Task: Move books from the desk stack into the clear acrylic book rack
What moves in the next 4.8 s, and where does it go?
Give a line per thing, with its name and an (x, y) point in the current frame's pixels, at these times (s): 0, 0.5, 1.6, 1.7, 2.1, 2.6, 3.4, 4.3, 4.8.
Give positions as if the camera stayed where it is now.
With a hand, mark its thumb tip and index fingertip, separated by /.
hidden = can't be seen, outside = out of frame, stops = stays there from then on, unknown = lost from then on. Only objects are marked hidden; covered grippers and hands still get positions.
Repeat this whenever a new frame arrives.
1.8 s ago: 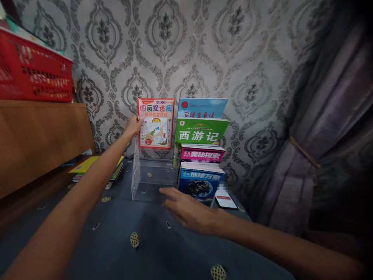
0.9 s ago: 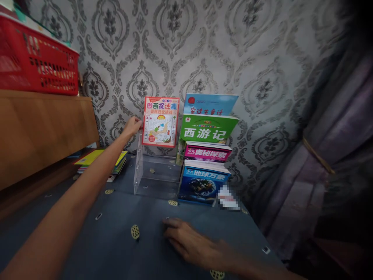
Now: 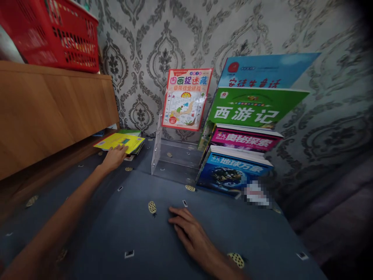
yellow math workbook: (119, 142) (110, 166) (170, 228) (171, 226) stops
left hand: (125, 153)/(129, 148) (111, 185)/(118, 181) outside/(197, 279) (186, 265)/(178, 274) (164, 207)/(167, 200) (164, 208)/(175, 201) (147, 189)/(154, 177) (148, 186)/(151, 184) (167, 212)/(173, 207)
right hand: (177, 226)/(167, 222) (175, 226)/(166, 223) (167, 229)/(159, 219) (166, 218)/(159, 210) (187, 219)/(186, 198) (203, 223)/(199, 205) (143, 261)/(131, 255) (163, 202)/(157, 194) (211, 217)/(198, 208)

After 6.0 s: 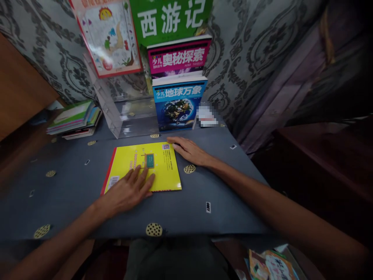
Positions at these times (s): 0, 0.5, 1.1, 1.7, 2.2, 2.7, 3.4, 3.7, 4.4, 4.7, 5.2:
yellow math workbook: (142, 166) (128, 169) (154, 180) (153, 180) (153, 180) (153, 180) (153, 180) (153, 181) (151, 182) (151, 182) (147, 180)
left hand: (147, 190)/(152, 176) (119, 153)/(116, 163) (133, 161)/(128, 169) (132, 155)/(133, 153) (133, 156)/(138, 149) (141, 150)/(146, 147) (176, 156)/(171, 152) (176, 152)/(171, 153) (172, 147)/(166, 155) (171, 148)/(166, 156) (170, 166)/(169, 161)
right hand: (172, 145)/(164, 140) (176, 139)/(167, 144) (166, 141)/(167, 130) (129, 168)/(122, 148) (174, 150)/(165, 143) (178, 143)/(167, 140) (179, 139)/(170, 135) (181, 136)/(173, 130) (184, 132)/(178, 126) (186, 130)/(178, 125) (177, 146)/(168, 140)

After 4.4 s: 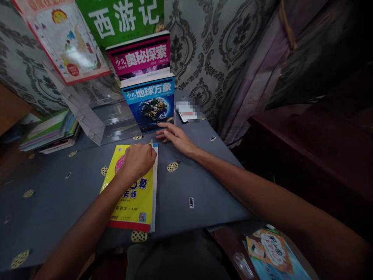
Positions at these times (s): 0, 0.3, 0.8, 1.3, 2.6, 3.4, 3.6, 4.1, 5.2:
yellow math workbook: (131, 187) (131, 187) (128, 186) (128, 186) (116, 198) (116, 197) (116, 197) (121, 192) (123, 183)
left hand: (152, 148)/(148, 156) (151, 149)/(148, 157) (151, 167)/(151, 162) (139, 229)/(145, 200) (137, 227)/(139, 215) (136, 226)/(141, 218) (138, 231)/(140, 219) (138, 225)/(139, 223) (106, 162)/(113, 162)
right hand: (162, 131)/(156, 126) (163, 129)/(156, 124) (157, 146)/(148, 141) (147, 159)/(143, 150) (153, 221)/(144, 208) (153, 239)/(144, 230) (146, 236)/(143, 240) (135, 159)/(139, 148) (144, 200)/(144, 177)

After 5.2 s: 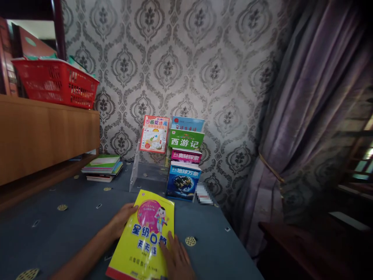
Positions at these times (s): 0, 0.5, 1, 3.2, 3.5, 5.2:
yellow math workbook: (146, 233) (140, 224) (137, 187) (155, 120) (156, 123) (156, 127)
left hand: (143, 205)/(143, 208) (135, 188)/(137, 192) (117, 179)/(123, 181) (144, 126)/(144, 121) (145, 129)/(146, 124) (147, 124)/(148, 126)
right hand: (152, 272)/(158, 241) (159, 223)/(156, 222) (155, 198)/(154, 202) (166, 120)/(165, 117) (170, 115)/(169, 109) (169, 112)/(168, 112)

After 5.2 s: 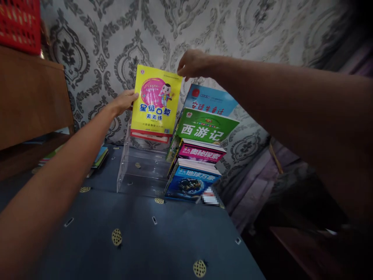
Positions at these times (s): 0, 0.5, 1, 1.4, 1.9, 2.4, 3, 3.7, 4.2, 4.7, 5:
yellow math workbook: (156, 101) (157, 100) (157, 109) (156, 105) (158, 107) stops
left hand: (141, 96)/(143, 98) (141, 95)/(143, 98) (145, 103)/(142, 96) (143, 99)/(143, 94) (147, 103)/(147, 99) (149, 107)/(150, 102) (144, 93)/(148, 100) (143, 98)/(146, 107) (146, 98)/(148, 105) (140, 103)/(136, 99) (139, 102)/(136, 98)
right hand: (183, 74)/(179, 74) (177, 82)/(178, 79) unknown

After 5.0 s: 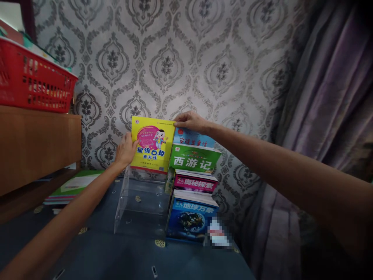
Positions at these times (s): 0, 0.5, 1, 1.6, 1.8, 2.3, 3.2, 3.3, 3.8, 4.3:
thin green and white booklet: (75, 184) (75, 184) (75, 184) (75, 184) (75, 184) (75, 184) (75, 184) (75, 186) (75, 197) (59, 238)
left hand: (137, 141)/(134, 138) (134, 140)/(134, 137) (134, 139)/(133, 140) (133, 142)/(133, 145) (133, 142)/(133, 145) (113, 149)/(116, 153) (92, 198)/(93, 191) (90, 199)/(91, 191) (86, 200)/(83, 202) (92, 224)/(89, 226)
right hand: (170, 126)/(172, 125) (171, 125)/(174, 125) (172, 125)/(175, 125) (175, 126)/(175, 126) (176, 125)/(174, 125) (187, 134)/(181, 133) outside outside outside outside

